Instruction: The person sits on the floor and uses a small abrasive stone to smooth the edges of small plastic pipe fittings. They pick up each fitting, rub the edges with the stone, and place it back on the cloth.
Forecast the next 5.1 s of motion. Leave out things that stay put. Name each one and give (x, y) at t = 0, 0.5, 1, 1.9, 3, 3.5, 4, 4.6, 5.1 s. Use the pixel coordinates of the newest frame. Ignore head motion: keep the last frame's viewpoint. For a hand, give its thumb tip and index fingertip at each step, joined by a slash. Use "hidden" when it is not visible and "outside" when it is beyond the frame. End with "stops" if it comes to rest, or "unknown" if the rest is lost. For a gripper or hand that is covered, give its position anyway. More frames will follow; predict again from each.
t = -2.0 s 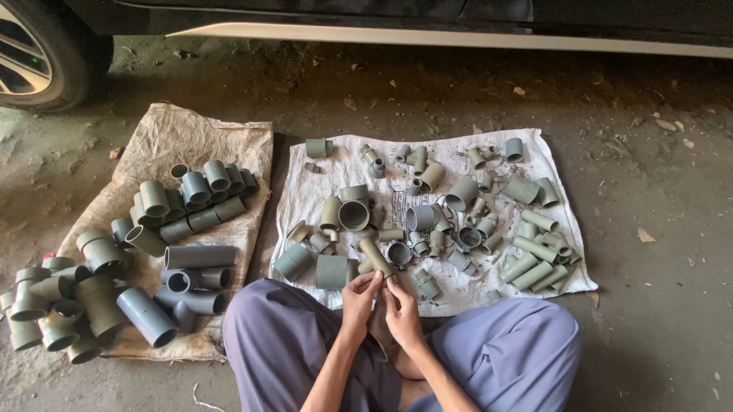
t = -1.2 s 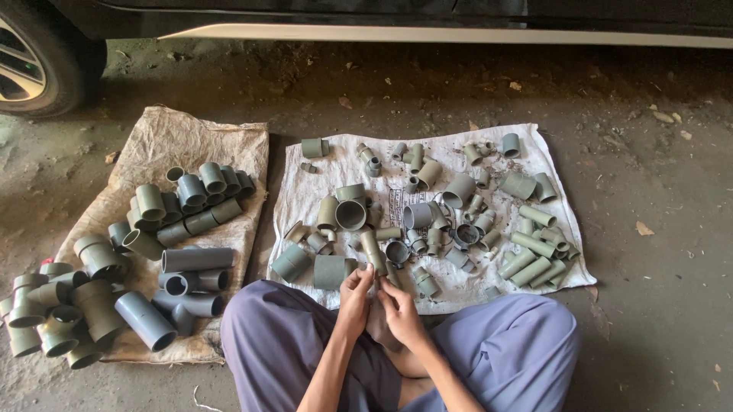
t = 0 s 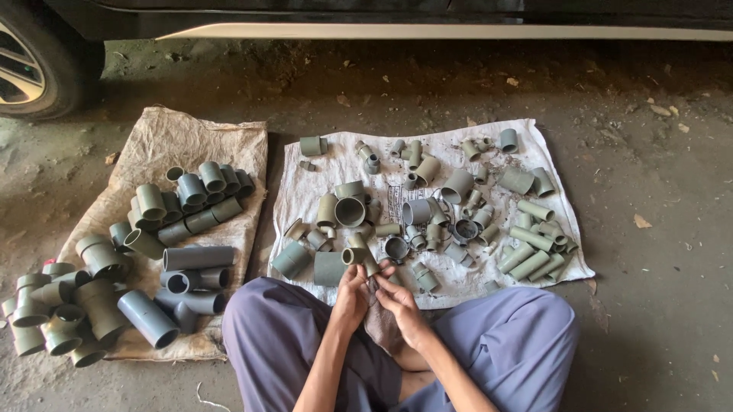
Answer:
olive green plastic tee fitting: (362, 255) (364, 252) (373, 252) (383, 261) (395, 266) (385, 261) stops
grey-brown abrasive cloth: (381, 317) (384, 297) (393, 278) (398, 298) (416, 287) (406, 292) stops
left hand: (363, 265)/(371, 260) (361, 254)/(372, 254) (379, 261)/(381, 262) (387, 273)/(377, 255) (400, 281)/(388, 257) (388, 272)/(381, 258) (390, 267)/(371, 259) (390, 271)/(376, 254) (389, 272)/(381, 256)
right hand: (374, 292)/(369, 272) (386, 276)/(385, 268) (391, 272)/(405, 256) (396, 269)/(398, 265) (413, 260)/(417, 255) (399, 265)/(404, 261) stops

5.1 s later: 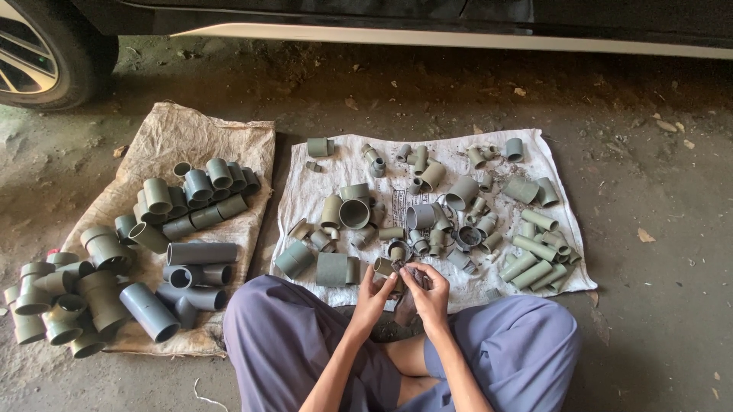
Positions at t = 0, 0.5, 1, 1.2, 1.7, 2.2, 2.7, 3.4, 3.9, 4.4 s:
olive green plastic tee fitting: (391, 262) (390, 263) (405, 273) (397, 267) (387, 269) (386, 268) (392, 276) (387, 268) (384, 265) (390, 268)
grey-brown abrasive cloth: (409, 298) (411, 299) (428, 284) (424, 284) (409, 291) (421, 285) (414, 285) (406, 288) (404, 287) (412, 284)
left hand: (393, 275)/(385, 258) (393, 275)/(384, 256) (410, 283)/(401, 260) (396, 274)/(394, 261) (381, 269)/(381, 260) (375, 264)/(381, 254) (386, 267)/(394, 261) (375, 266)/(384, 258) (375, 267)/(382, 259) (382, 267)/(391, 259)
right hand: (402, 269)/(407, 265) (396, 274)/(399, 269) (421, 258)/(423, 252) (427, 255)/(429, 244) (397, 271)/(399, 268) (421, 261)/(421, 256) (406, 260)/(407, 258) (398, 267)/(399, 262) (383, 281)/(380, 275) (393, 272)/(391, 269)

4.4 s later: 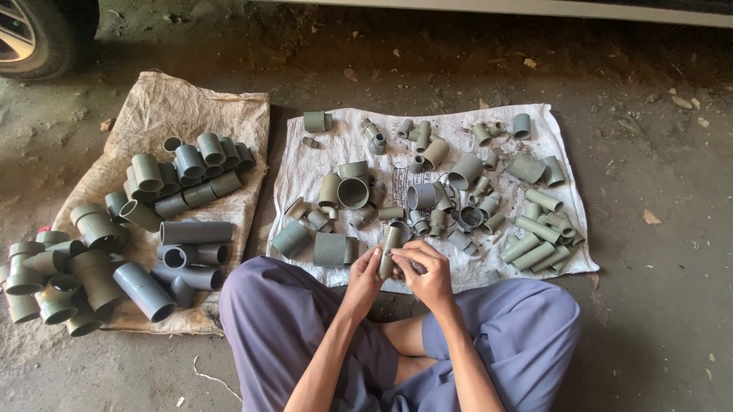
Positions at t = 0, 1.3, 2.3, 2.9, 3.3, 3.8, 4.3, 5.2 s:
olive green plastic tee fitting: (389, 251) (374, 246) (391, 251) (383, 247) (386, 246) (382, 246) (382, 241) (372, 246)
grey-brown abrasive cloth: (412, 268) (398, 293) (416, 273) (416, 263) (414, 272) (408, 276) (412, 275) (420, 271)
left hand: (382, 249)/(391, 241) (389, 253)/(386, 239) (412, 266)/(408, 249) (400, 263)/(401, 261) (401, 261)/(402, 264) (405, 266)/(394, 262) (414, 272)/(399, 254) (416, 282)/(387, 247)
right hand: (393, 255)/(391, 252) (389, 261)/(383, 257) (427, 244)/(426, 236) (400, 274)/(414, 245) (405, 273)/(410, 268) (399, 266)/(397, 265) (414, 259)/(413, 260) (420, 257)/(431, 260)

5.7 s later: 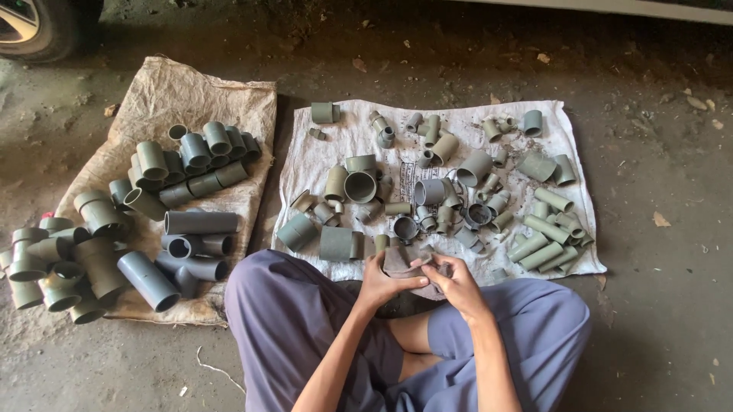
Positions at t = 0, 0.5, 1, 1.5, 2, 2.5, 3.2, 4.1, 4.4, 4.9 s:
olive green plastic tee fitting: (381, 251) (363, 249) (378, 251) (381, 243) (384, 243) (391, 243) (397, 263) (397, 275) (388, 263) (381, 239)
grey-brown abrasive cloth: (412, 270) (434, 264) (422, 256) (430, 252) (428, 268) (421, 272) (417, 259) (427, 278) (425, 276) (405, 272)
left hand: (420, 287)/(397, 257) (394, 246)/(376, 241) (400, 252)/(391, 247) (371, 245)/(369, 236) (366, 239)/(373, 233) (384, 246)/(384, 256) (384, 245)/(401, 235) (370, 242)/(395, 241) (360, 240)/(386, 233) (365, 245)/(370, 232)
right hand: (420, 262)/(418, 265) (445, 251)/(450, 258) (442, 252)/(438, 253) (447, 247)/(446, 237) (439, 249)/(451, 231) (428, 249)/(429, 235) (409, 245)/(408, 243) (424, 242)/(424, 239) (423, 243)/(423, 239) (388, 259)/(387, 257)

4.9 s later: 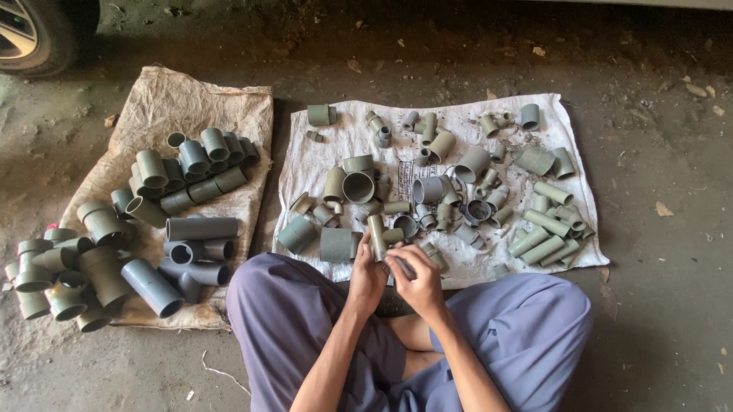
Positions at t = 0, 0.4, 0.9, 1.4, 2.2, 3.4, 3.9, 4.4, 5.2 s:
olive green plastic tee fitting: (381, 237) (385, 239) (401, 245) (401, 246) (411, 252) (587, 219) (579, 188) (532, 201) (530, 205)
grey-brown abrasive cloth: (405, 269) (412, 263) (427, 260) (426, 257) (456, 242) (417, 273) (413, 263) (417, 258) (422, 237)
left hand: (365, 243)/(371, 231) (377, 247)/(373, 230) (394, 254)/(386, 232) (385, 250)/(383, 234) (398, 252)/(397, 239) (405, 243)/(392, 269) (415, 247)/(416, 260) (421, 248)/(413, 263) (428, 265)/(423, 275)
right hand: (387, 257)/(386, 254) (403, 249)/(400, 247) (419, 241)/(418, 240) (411, 241)/(410, 240) (447, 227)/(449, 222) (584, 226)/(586, 218) (572, 195)/(580, 179) (528, 215)/(533, 193) (441, 276)/(453, 258)

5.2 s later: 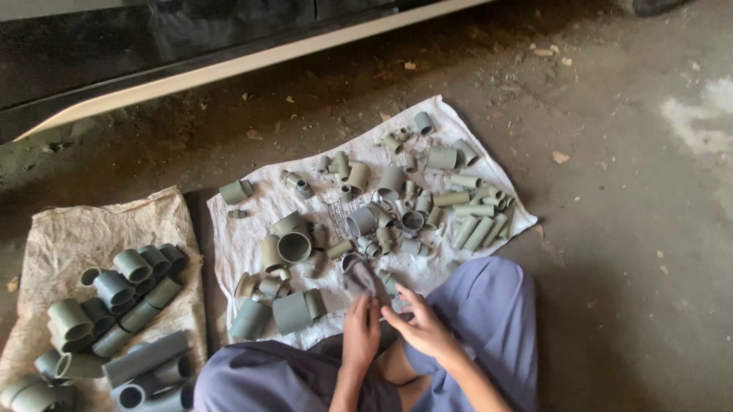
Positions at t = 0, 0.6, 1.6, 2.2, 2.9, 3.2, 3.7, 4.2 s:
grey-brown abrasive cloth: (361, 278) (400, 279) (367, 310) (361, 320) (365, 304) (363, 296) (366, 299) (370, 302)
left hand: (375, 302)/(375, 314) (366, 290)/(361, 276) (349, 293)/(355, 303) (341, 300)/(349, 314) (347, 301)/(343, 294) (355, 298)/(342, 292) (351, 302)/(325, 293) (361, 306)/(332, 288)
right hand: (386, 311)/(395, 286) (402, 278)/(405, 293) (364, 293)/(366, 297) (353, 306)/(362, 304) (368, 285)/(373, 267) (379, 274)/(387, 268) (366, 290)/(371, 271) (364, 311)/(364, 304)

